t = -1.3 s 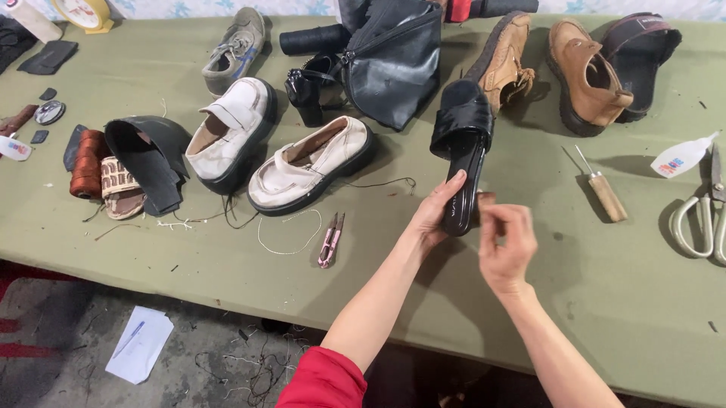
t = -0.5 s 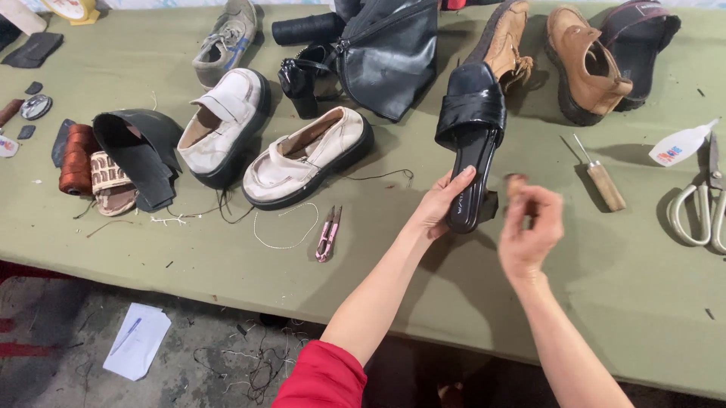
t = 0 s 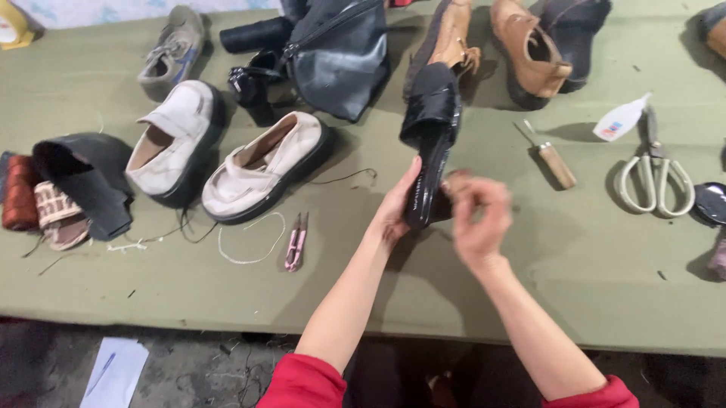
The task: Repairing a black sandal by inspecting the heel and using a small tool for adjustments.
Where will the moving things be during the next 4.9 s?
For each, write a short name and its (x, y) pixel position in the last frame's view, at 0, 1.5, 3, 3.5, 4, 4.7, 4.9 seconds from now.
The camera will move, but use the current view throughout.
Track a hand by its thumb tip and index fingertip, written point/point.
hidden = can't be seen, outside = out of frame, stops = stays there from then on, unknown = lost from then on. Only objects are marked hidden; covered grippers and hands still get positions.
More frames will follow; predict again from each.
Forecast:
black heeled sandal: (431, 142) (422, 138) (444, 161) (453, 163) (453, 158) (463, 166) (435, 135)
small brown applicator pad: (456, 184) (488, 172) (454, 182) (525, 167) (508, 150) (519, 150) (518, 151)
left hand: (425, 153)/(438, 176) (425, 165)/(431, 171) (451, 163)/(451, 184) (459, 186)/(450, 195) (463, 183)/(457, 188) (462, 188)/(460, 196) (456, 175)/(447, 169)
right hand: (465, 193)/(467, 189) (493, 179)/(498, 169) (456, 189)/(456, 184) (537, 164)/(536, 161) (509, 149)/(509, 146) (529, 147)/(526, 146) (528, 151)/(526, 149)

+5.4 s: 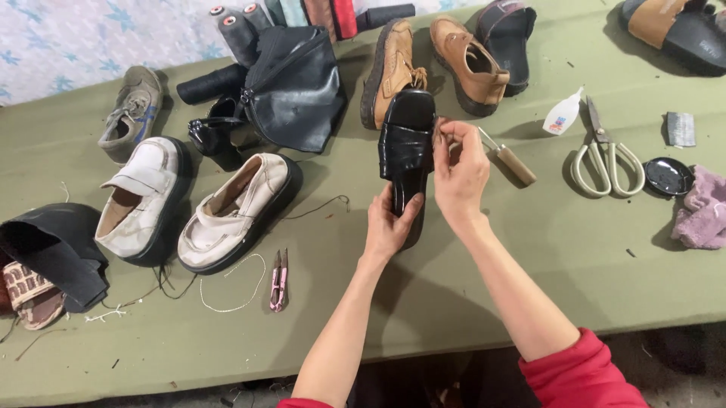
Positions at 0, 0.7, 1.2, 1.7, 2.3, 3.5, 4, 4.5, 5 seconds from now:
black heeled sandal: (407, 164) (404, 135) (436, 161) (429, 159) (419, 163) (426, 167) (419, 168) (420, 172) (410, 185)
small brown applicator pad: (446, 130) (407, 143) (415, 149) (452, 150) (446, 148) (492, 100) (460, 116) (458, 112) (442, 105)
left hand: (419, 196)/(409, 203) (421, 209)/(407, 203) (429, 210)/(419, 214) (432, 203)/(418, 209) (431, 201)/(414, 207) (421, 201)/(410, 200) (410, 195)/(401, 185) (416, 201)/(406, 215) (403, 192)/(419, 221)
right hand: (447, 136)/(444, 132) (401, 152)/(398, 149) (423, 155)/(418, 155) (461, 156)/(459, 157) (450, 158)/(444, 156) (502, 114)/(505, 94) (474, 119)/(465, 105) (471, 113)/(462, 101) (459, 106)/(446, 95)

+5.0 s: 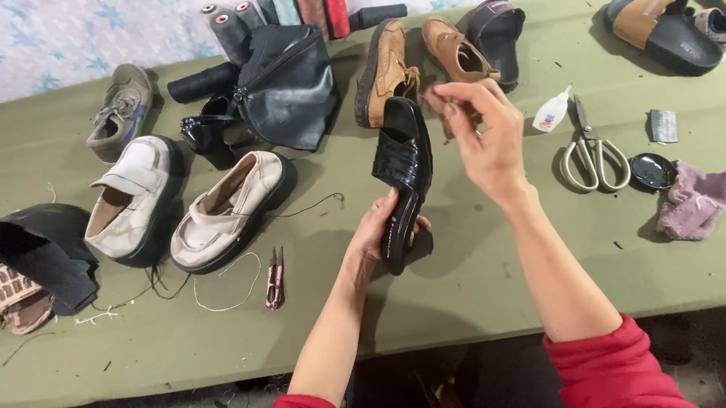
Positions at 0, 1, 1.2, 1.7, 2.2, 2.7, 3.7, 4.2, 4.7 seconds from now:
black heeled sandal: (404, 181) (400, 185) (401, 185) (386, 183) (394, 174) (395, 173) (413, 171) (398, 161) (379, 152)
small brown applicator pad: (436, 101) (412, 125) (414, 129) (408, 153) (412, 135) (408, 134) (443, 136) (419, 141) (393, 157)
left hand: (397, 188)/(413, 217) (388, 184)/(406, 216) (388, 182)/(407, 215) (378, 178)/(391, 203) (393, 178)/(404, 202) (421, 198)/(411, 212) (422, 199)/(421, 205) (423, 203)/(409, 198) (379, 191)/(363, 169)
right hand: (452, 102)/(440, 91) (423, 135)/(415, 125) (425, 141)/(418, 132) (416, 161)/(405, 152) (419, 140)/(411, 130) (416, 146)/(407, 138) (447, 147)/(442, 137) (414, 159)/(413, 142) (392, 176)/(391, 157)

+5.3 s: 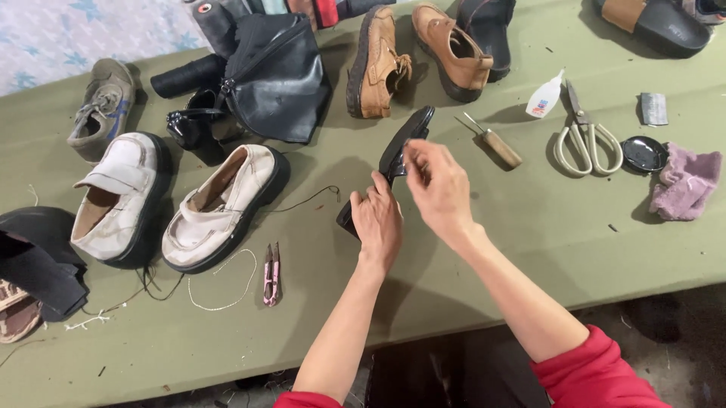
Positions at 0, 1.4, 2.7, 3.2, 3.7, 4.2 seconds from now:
black heeled sandal: (391, 162) (403, 171) (402, 172) (403, 172) (410, 138) (370, 154)
small brown applicator pad: (411, 152) (616, 118) (643, 149) (651, 152) (544, 97) (413, 147)
left hand: (384, 204)/(374, 174) (386, 208)/(382, 177) (380, 205)/(380, 181) (381, 207)/(380, 181) (426, 175)/(414, 163) (363, 153)/(387, 163)
right hand: (411, 165)/(411, 143) (608, 127)/(615, 109) (636, 147)/(637, 147) (646, 148)/(644, 155) (548, 102)/(548, 90) (424, 157)/(419, 141)

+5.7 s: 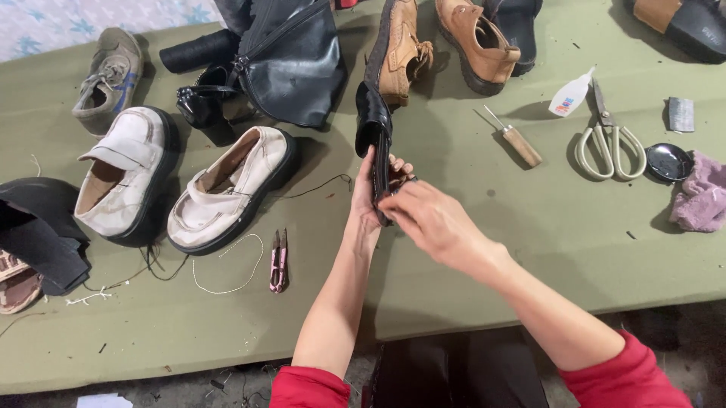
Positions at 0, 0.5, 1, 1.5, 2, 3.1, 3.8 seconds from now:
black heeled sandal: (377, 147) (367, 155) (364, 151) (381, 151) (379, 149) (359, 150) (360, 148)
small brown applicator pad: (388, 205) (392, 193) (400, 192) (430, 167) (439, 159) (425, 170) (433, 162)
left hand: (369, 146)/(389, 162) (354, 144)/(378, 162) (355, 142)/(378, 159) (370, 141)/(396, 129) (369, 142)/(390, 129) (393, 143)/(366, 158) (398, 150)/(361, 156)
right hand: (392, 213)/(386, 211) (399, 202)/(391, 196) (406, 198)/(398, 189) (432, 186)/(434, 169) (437, 178)/(441, 165) (430, 184)/(425, 174) (436, 176)/(431, 169)

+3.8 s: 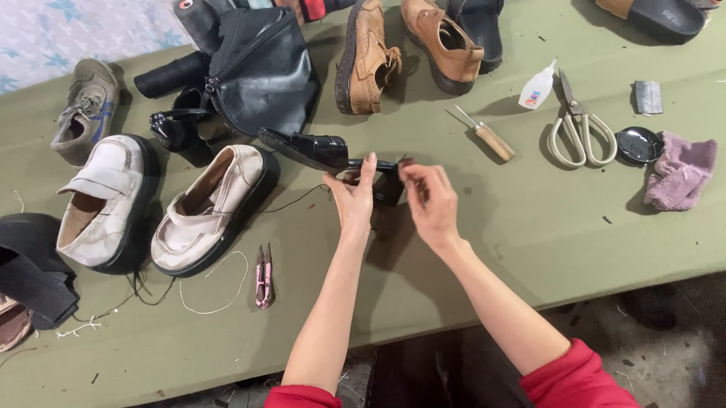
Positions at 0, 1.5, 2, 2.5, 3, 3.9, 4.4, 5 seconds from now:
black heeled sandal: (336, 160) (352, 163) (340, 168) (339, 164) (334, 164) (341, 161) (356, 168) (364, 163)
small brown applicator pad: (406, 168) (430, 161) (380, 159) (403, 163) (374, 161) (376, 157) (373, 165) (372, 190)
left hand: (371, 159)/(338, 167) (391, 163)/(362, 158) (385, 147)/(363, 144) (368, 156)/(354, 140) (364, 167)/(371, 136) (341, 163)/(369, 144) (323, 153)/(387, 161) (343, 154)/(393, 170)
right hand: (411, 181)/(405, 174) (428, 174)/(428, 163) (382, 180)/(377, 165) (404, 179)/(401, 166) (374, 182)/(370, 165) (388, 169)/(377, 163) (377, 167)/(368, 162) (373, 179)/(361, 174)

